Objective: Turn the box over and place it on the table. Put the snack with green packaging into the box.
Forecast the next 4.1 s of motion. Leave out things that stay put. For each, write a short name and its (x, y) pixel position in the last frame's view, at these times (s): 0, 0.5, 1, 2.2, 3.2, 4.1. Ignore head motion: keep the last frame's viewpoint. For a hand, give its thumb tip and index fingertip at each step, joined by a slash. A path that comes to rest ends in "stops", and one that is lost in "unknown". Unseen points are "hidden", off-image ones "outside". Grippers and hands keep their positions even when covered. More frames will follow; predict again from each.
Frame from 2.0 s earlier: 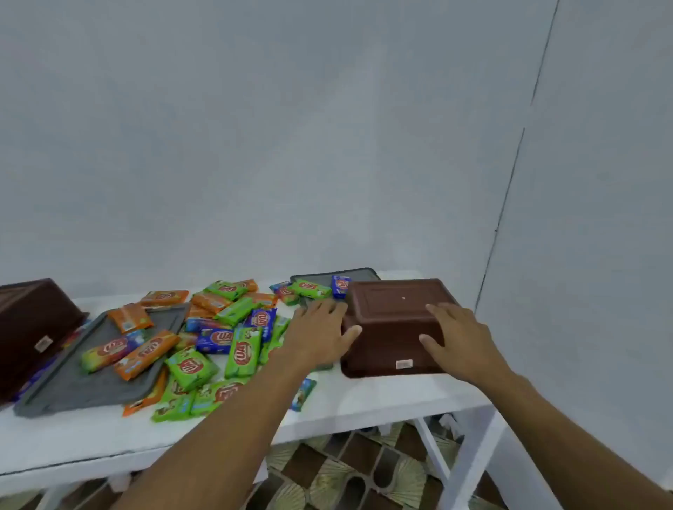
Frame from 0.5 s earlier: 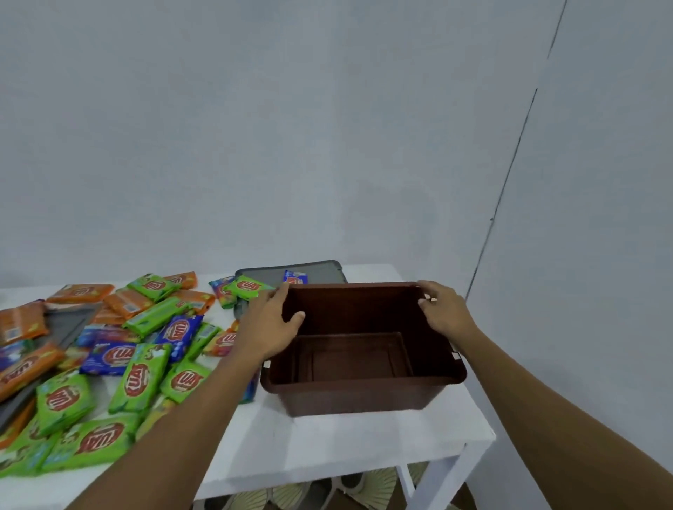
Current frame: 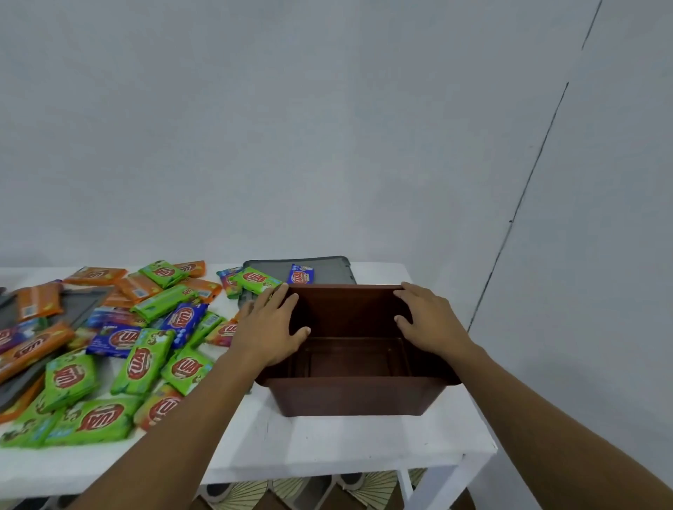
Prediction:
green snack packet: (142, 361) (142, 361) hidden (184, 315) (316, 361) (316, 350)
green snack packet: (187, 369) (187, 369) (187, 369) (262, 306) (367, 357) (365, 349)
left hand: (308, 322)/(295, 286) (257, 314)/(253, 297) (166, 369)/(152, 324) (185, 301)/(196, 279) (311, 375)/(325, 340) (267, 318)/(269, 303)
right hand: (397, 314)/(396, 286) (364, 313)/(360, 291) (229, 322)/(229, 308) (247, 301)/(254, 298) (369, 375)/(358, 340) (323, 317)/(321, 309)

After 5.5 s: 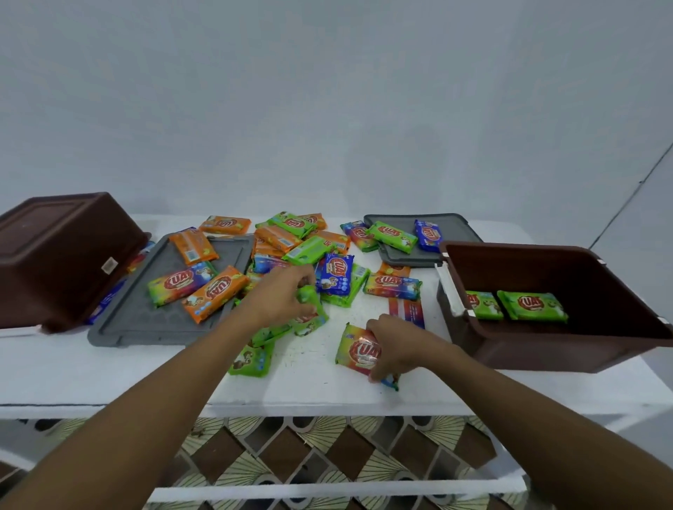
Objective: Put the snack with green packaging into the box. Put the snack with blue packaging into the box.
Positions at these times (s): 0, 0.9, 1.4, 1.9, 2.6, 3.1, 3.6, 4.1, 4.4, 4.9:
green snack packet: (294, 315) (448, 239) (499, 328) (508, 334) (495, 335) stops
rainbow-colored snack packet: (368, 355) (539, 261) (549, 331) (552, 337) stops
blue snack packet: (313, 289) (313, 289) (313, 289) (313, 289) (313, 289) (313, 289) (299, 286) (291, 258) (324, 245) (498, 225)
blue snack packet: (334, 273) (334, 273) (334, 273) (334, 273) (334, 273) (334, 273) (334, 270) (333, 269) (383, 234) (544, 270)
left hand: (318, 310)/(311, 288) (447, 230)/(454, 220) (488, 323)/(496, 315) (476, 321)/(487, 332) (469, 269)/(465, 256) (311, 301)/(312, 264) (301, 304)/(306, 264) (298, 282)/(291, 248) (329, 240)/(329, 231) (493, 255)/(485, 211)
right hand: (366, 377)/(365, 334) (548, 264)/(529, 246) (567, 322)/(544, 320) (573, 322)/(548, 331) (526, 278)/(503, 277) (393, 265)/(377, 260) (323, 283)/(333, 268) (333, 270)/(342, 268) (395, 241)/(383, 231) (547, 295)/(536, 257)

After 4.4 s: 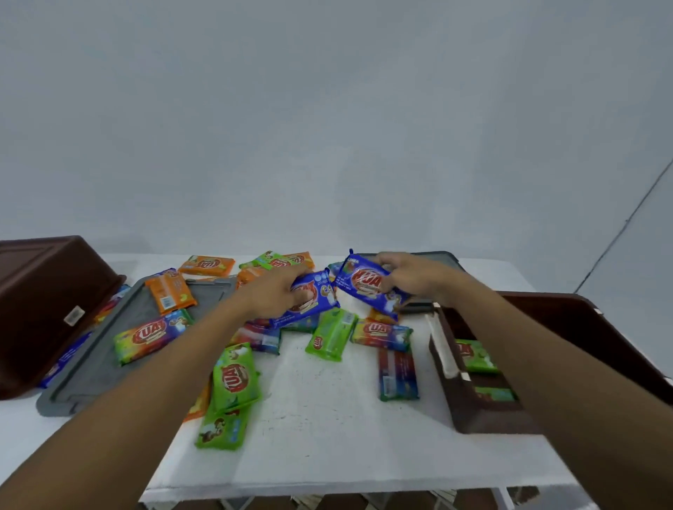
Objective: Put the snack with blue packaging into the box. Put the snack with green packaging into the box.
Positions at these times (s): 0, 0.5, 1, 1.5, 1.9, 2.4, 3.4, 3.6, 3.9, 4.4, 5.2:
blue snack packet: (306, 298) (491, 280) (483, 353) (481, 352) (472, 348) stops
blue snack packet: (370, 283) (542, 323) (540, 355) (536, 352) stops
green snack packet: (296, 296) (296, 296) (296, 296) (296, 296) (296, 296) (301, 295) (269, 298) (276, 289) (303, 267) (454, 254) (496, 391)
green snack packet: (331, 333) (331, 333) (331, 333) (331, 333) (331, 333) (331, 333) (333, 305) (339, 299) (367, 275) (530, 298) (549, 393)
left hand: (312, 290)/(313, 279) (486, 311)/(475, 263) (472, 362)/(477, 331) (482, 365)/(475, 334) (455, 312)/(444, 305) (299, 319)/(288, 299) (270, 292)/(266, 278) (272, 290)/(271, 274) (302, 271)/(305, 256) (449, 252)/(456, 225) (491, 390)/(479, 375)
right hand: (382, 291)/(370, 280) (546, 352)/(531, 309) (547, 360)/(525, 337) (543, 360)/(524, 335) (511, 312)/(497, 308) (379, 310)/(366, 306) (333, 304)/(331, 282) (337, 298)/(332, 272) (365, 271)/(369, 260) (523, 289)/(513, 283) (559, 393)/(535, 384)

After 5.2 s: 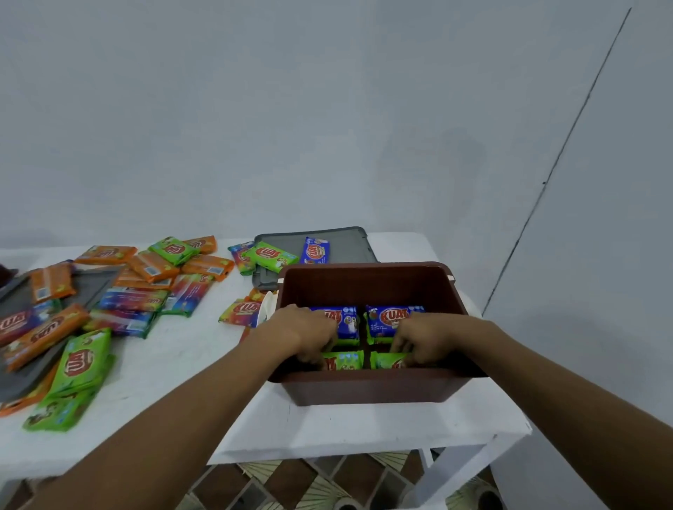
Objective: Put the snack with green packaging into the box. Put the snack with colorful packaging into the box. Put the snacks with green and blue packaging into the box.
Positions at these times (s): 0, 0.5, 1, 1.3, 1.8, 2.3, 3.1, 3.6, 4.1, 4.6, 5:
rainbow-colored snack packet: (133, 300) (133, 300) (133, 300) (133, 300) (135, 296) (129, 281) (276, 252) (337, 315) (338, 321) (333, 318) (331, 316)
rainbow-colored snack packet: (242, 312) (242, 312) (242, 312) (242, 312) (248, 318) (203, 299) (364, 284) (397, 317) stops
left hand: (328, 361)/(327, 347) (329, 346)/(325, 331) (196, 307)/(194, 283) (146, 328)/(153, 290) (136, 306)/(151, 289) (129, 262)/(144, 262) (269, 246)/(270, 220) (328, 305)/(335, 279) (338, 333)/(346, 302) (332, 329)/(324, 308) (254, 291)/(259, 273)
right hand: (401, 361)/(390, 353) (390, 323)/(378, 313) (284, 274)/(283, 275) (237, 306)/(238, 295) (234, 328)/(238, 294) (185, 291)/(195, 280) (358, 276)/(344, 266) (396, 307)/(383, 288) (391, 322)/(384, 301) (391, 317)/(385, 304) (336, 279)/(331, 276)

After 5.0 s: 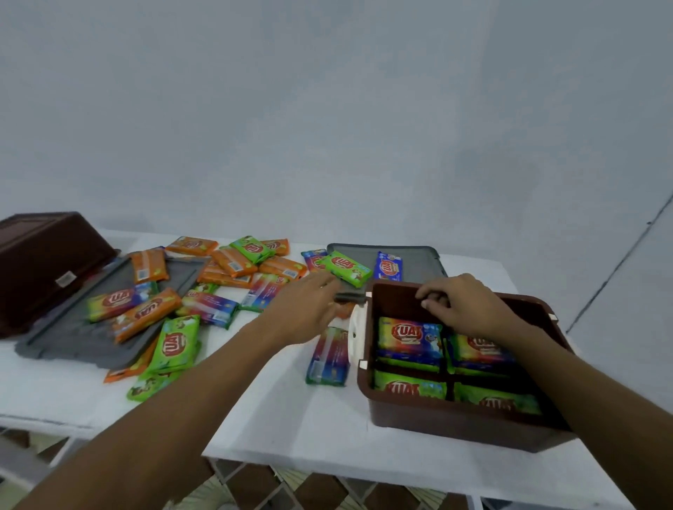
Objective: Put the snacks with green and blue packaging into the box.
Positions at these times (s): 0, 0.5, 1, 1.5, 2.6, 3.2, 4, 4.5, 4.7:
rainbow-colored snack packet: (208, 308) (212, 310) (206, 283) (208, 289) (418, 359) (417, 382) (406, 384) stops
rainbow-colored snack packet: (263, 292) (263, 292) (283, 314) (296, 304) (498, 387) (491, 392) (496, 396) stops
left hand: (342, 302)/(345, 284) (206, 321)/(227, 299) (205, 263)/(207, 274) (209, 268)/(215, 275) (436, 347)/(441, 339) (411, 382)/(424, 368) (362, 274)/(367, 266) (344, 282)/(357, 255) (345, 280)/(349, 251)
right hand: (423, 301)/(416, 297) (273, 316)/(265, 301) (246, 333)/(270, 304) (290, 294)/(293, 278) (500, 381)/(472, 363) (497, 370)/(468, 359) (441, 284)/(427, 280) (404, 275)/(372, 257) (397, 282)/(377, 257)

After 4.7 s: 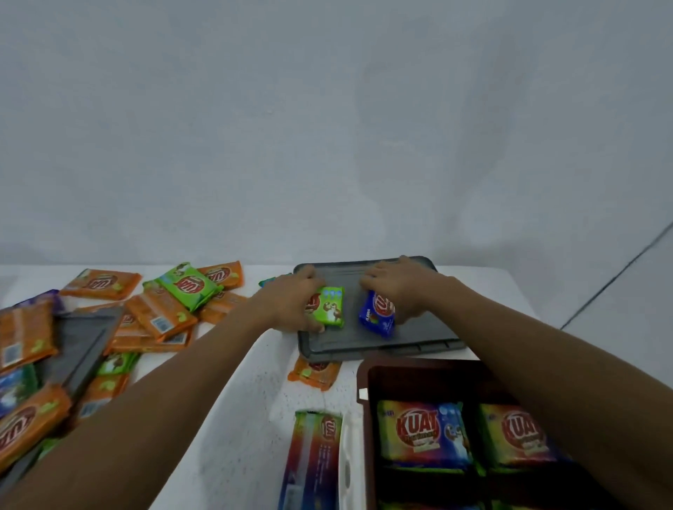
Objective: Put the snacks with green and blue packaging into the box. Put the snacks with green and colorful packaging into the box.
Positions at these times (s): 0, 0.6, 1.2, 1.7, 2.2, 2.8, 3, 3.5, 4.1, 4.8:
green snack packet: (321, 305) (387, 300) (438, 432) (435, 426) (432, 425) (441, 438) (426, 437) stops
blue snack packet: (380, 309) (477, 311) (525, 421) (519, 420) (519, 423) (522, 421) (515, 436) (539, 425) stops
green snack packet: (60, 490) (60, 490) (60, 490) (60, 490) (60, 490) (60, 490) (60, 490) (60, 490) (153, 494) (149, 498)
rainbow-colored snack packet: (312, 462) (312, 462) (312, 462) (312, 462) (312, 462) (312, 462) (312, 462) (312, 462) (275, 462) (284, 468)
left hand: (325, 327)/(326, 281) (412, 338)/(384, 281) (452, 467)/(445, 402) (438, 464)/(449, 388) (432, 460)/(443, 390) (454, 456)/(436, 430) (382, 422)/(387, 417) (149, 493)/(153, 458) outside/(152, 446) outside/(144, 445)
right hand: (394, 321)/(364, 285) (473, 317)/(465, 282) (541, 466)/(527, 410) (538, 466)/(515, 396) (531, 467)/(490, 413) (532, 470)/(500, 403) (525, 456)/(495, 418) (265, 492)/(285, 458) outside/(296, 458) (280, 504)/(298, 477)

